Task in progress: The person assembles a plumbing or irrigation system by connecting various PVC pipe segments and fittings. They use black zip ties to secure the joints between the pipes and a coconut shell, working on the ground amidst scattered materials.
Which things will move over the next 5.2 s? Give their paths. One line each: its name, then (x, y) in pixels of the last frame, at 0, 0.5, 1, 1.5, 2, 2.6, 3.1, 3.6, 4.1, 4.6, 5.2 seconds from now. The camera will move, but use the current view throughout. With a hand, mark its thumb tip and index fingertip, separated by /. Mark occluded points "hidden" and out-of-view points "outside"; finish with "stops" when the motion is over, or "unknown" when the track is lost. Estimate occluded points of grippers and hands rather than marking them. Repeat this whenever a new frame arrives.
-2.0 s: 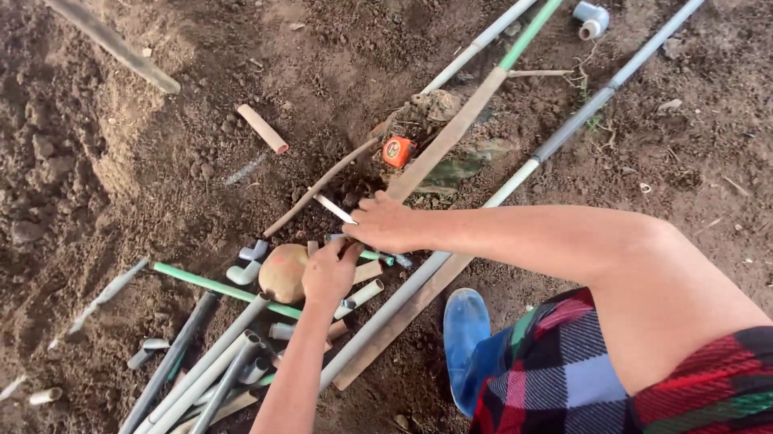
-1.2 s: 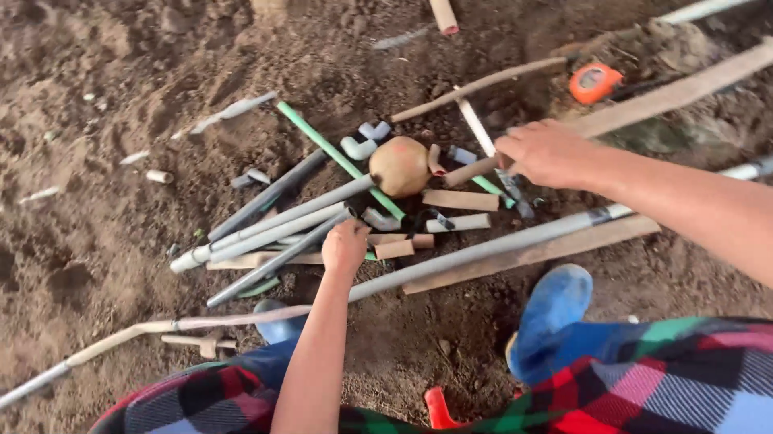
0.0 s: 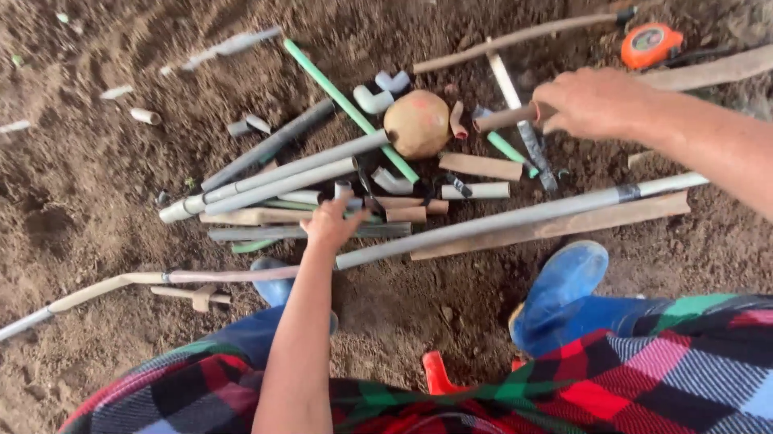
long flat tan hose: (652, 84) (648, 84) (648, 82) (652, 82) (673, 80) (663, 83) (671, 79) (672, 81) (688, 86) (679, 84) (675, 84)
short light gray pipe piece: (476, 190) (476, 190) (476, 190) (476, 190) (476, 190) (476, 190) (473, 189) (473, 181) (397, 132) (418, 201) (420, 174)
thin green pipe: (351, 111) (351, 111) (345, 106) (360, 117) (363, 123) stops
left hand: (370, 212)/(351, 192) (334, 178)/(319, 154) (422, 178)/(409, 170) (421, 170)/(413, 165) (511, 132)/(471, 104) (478, 135)/(465, 115) (461, 198)/(461, 187) (470, 197)/(457, 180) (397, 133)/(388, 118) (419, 207)/(398, 187) (428, 191)/(410, 161)
right hand: (546, 133)/(545, 122) (549, 137)/(548, 122) (542, 134)/(543, 127) (538, 132)/(543, 126) (541, 126)/(541, 122) (542, 132)/(540, 124) (541, 136)/(545, 124) (535, 136)/(533, 121) (516, 158)/(515, 118) (523, 142)/(519, 114) (507, 132)/(489, 122)

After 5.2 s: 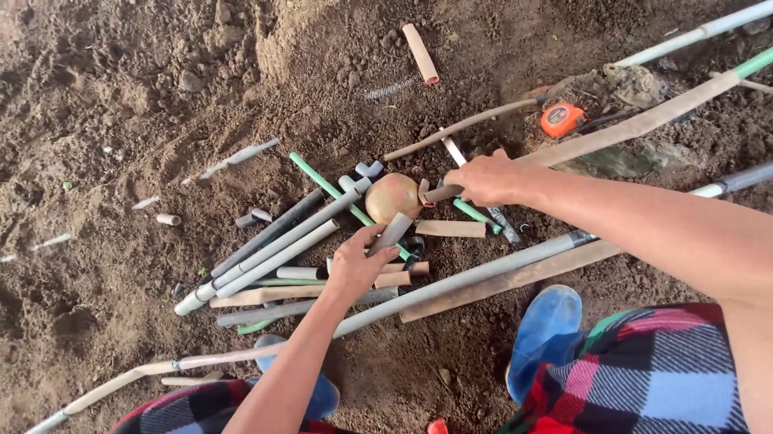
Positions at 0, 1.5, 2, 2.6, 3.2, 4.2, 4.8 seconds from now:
long flat tan hose: (582, 145) (589, 146) (596, 141) (589, 144) (583, 145) (534, 165) (519, 170)
short light gray pipe piece: (388, 237) (410, 217) (430, 211) (433, 214) (429, 210) (382, 240) (369, 257)
left hand: (399, 251)/(384, 228) (418, 228)/(412, 205) (434, 223)/(429, 200) (439, 228)/(433, 203) (422, 218)/(407, 194) (359, 260)/(359, 244) (407, 260)/(404, 246)
right hand: (463, 196)/(449, 189) (470, 199)/(458, 204) (512, 200)/(492, 184) (492, 208)/(479, 195) (485, 209)/(470, 192) (462, 209)/(456, 201) (464, 209)/(449, 202)

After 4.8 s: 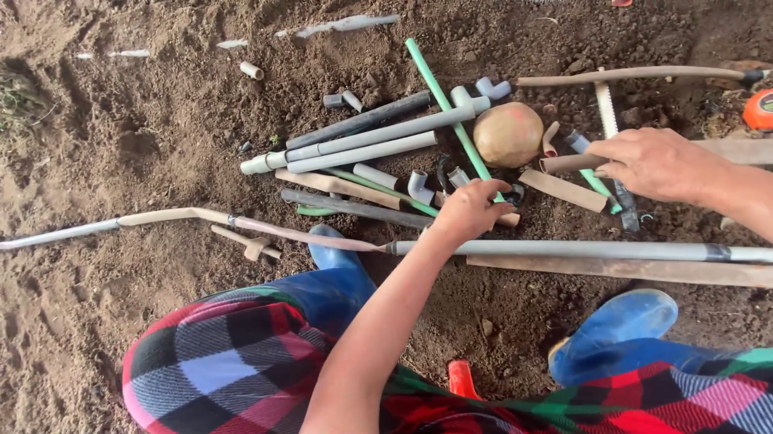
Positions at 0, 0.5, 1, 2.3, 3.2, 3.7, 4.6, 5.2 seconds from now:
long flat tan hose: (700, 152) (723, 144) (763, 138) outside outside outside outside (758, 148)
short light gray pipe piece: (465, 187) (422, 247) stops
medium light gray PVC pipe: (362, 153) (364, 153) (421, 129) (454, 180) (441, 163) (435, 162) (450, 159) (466, 148)
left hand: (511, 206)/(508, 189) (376, 168)/(375, 149) (443, 142)/(442, 120) (492, 181)/(499, 148) (492, 171)/(502, 143) (479, 173)/(491, 147) (497, 170)/(506, 151) (516, 155)/(523, 142)
right hand: (599, 174)/(580, 160) (603, 165)/(590, 145) (610, 141)/(598, 131) (605, 164)/(599, 159) (612, 168)/(607, 146) (614, 175)/(605, 156) (591, 183)/(576, 150) (583, 169)/(581, 144)

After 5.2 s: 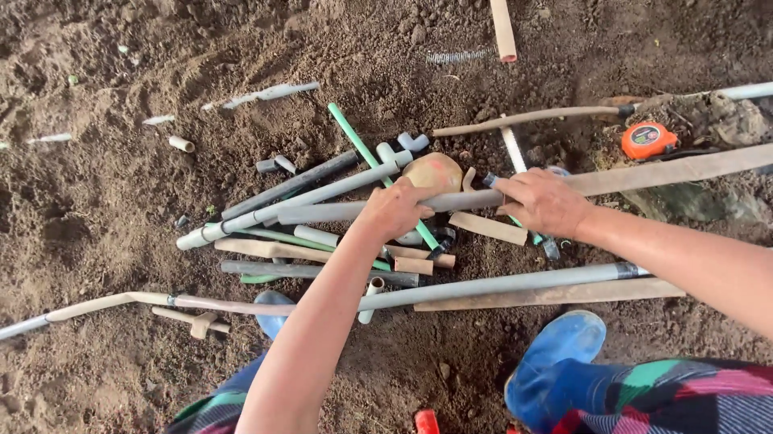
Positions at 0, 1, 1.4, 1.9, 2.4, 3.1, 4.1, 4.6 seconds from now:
long flat tan hose: (634, 177) (709, 154) (695, 153) (666, 140) (685, 128) stops
medium light gray PVC pipe: (389, 207) (397, 204) (411, 207) (417, 206) (420, 199) stops
roll of black tape: (557, 172) (557, 172) (557, 172) (557, 172) (557, 172) (570, 179) (495, 220) (460, 229)
left hand: (435, 208)/(441, 193) (473, 207)/(474, 191) (477, 211)/(480, 196) (471, 220)/(457, 186) (447, 245)/(446, 234) (497, 274)/(498, 264) (500, 241)/(496, 238) (469, 236)/(463, 242)
right hand: (500, 209)/(494, 187) (486, 198)/(486, 188) (493, 203)/(494, 203) (504, 211)/(499, 179) (624, 206)/(630, 201) (570, 208)/(575, 201) (509, 220)/(500, 200) (525, 205)/(521, 216)

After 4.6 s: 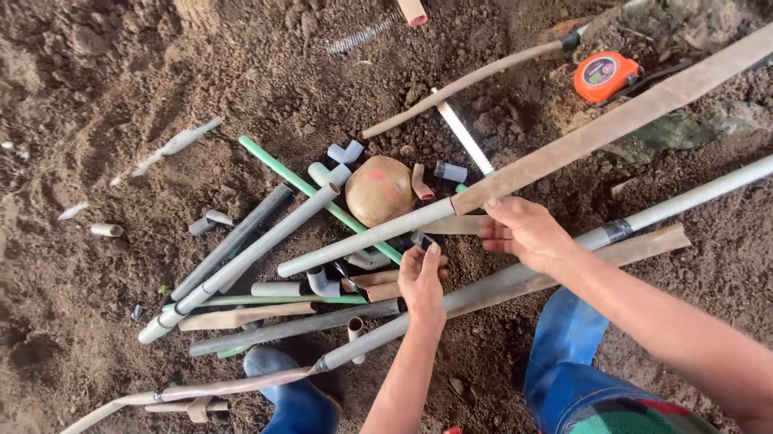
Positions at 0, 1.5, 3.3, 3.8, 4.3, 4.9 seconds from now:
roll of black tape: (424, 242) (425, 227) (396, 236) (396, 236) (396, 236) (428, 233)
left hand: (436, 247)/(432, 254) (448, 237)/(448, 234) unknown
right hand: (484, 199)/(486, 207) (446, 238)/(434, 213) (527, 184)/(517, 184) (468, 240)/(456, 244) (435, 241)/(449, 244) (434, 230)/(447, 231)

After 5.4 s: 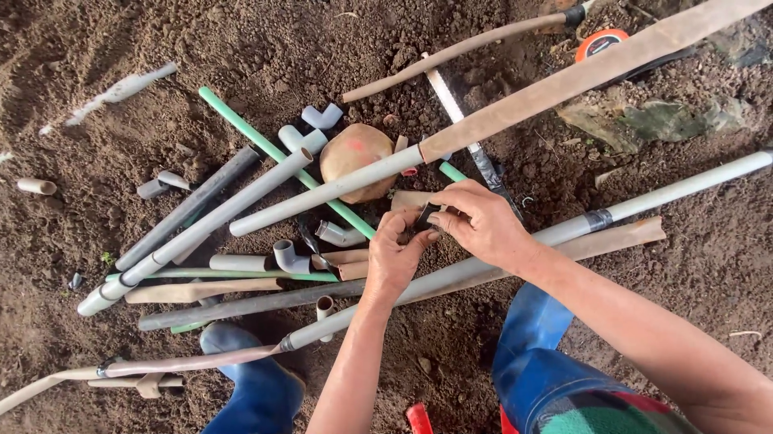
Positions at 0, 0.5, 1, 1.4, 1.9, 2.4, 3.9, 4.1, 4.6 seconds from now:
long flat tan hose: (592, 72) (592, 72) (592, 72) (592, 72) (592, 72) (592, 72) (619, 55) (629, 58) (629, 63)
roll of black tape: (426, 218) (424, 214) (437, 232) (422, 237) (431, 244) (438, 253) (417, 219) (414, 212) (402, 188)
left hand: (437, 231)/(426, 217) (440, 230)/(421, 208) (431, 229)/(433, 210) (416, 225)/(424, 209) (426, 227)/(437, 214) (445, 239)/(450, 228) (419, 202)/(415, 216) (412, 196)/(410, 205) (391, 174)/(394, 171)
right hand: (437, 214)/(427, 200) (444, 214)/(441, 222) (455, 206)/(451, 218) (469, 217)/(451, 204) (447, 226)/(441, 222) (450, 214)/(448, 216) (442, 147)/(428, 129) (461, 167)/(438, 139) (450, 165)/(438, 139)

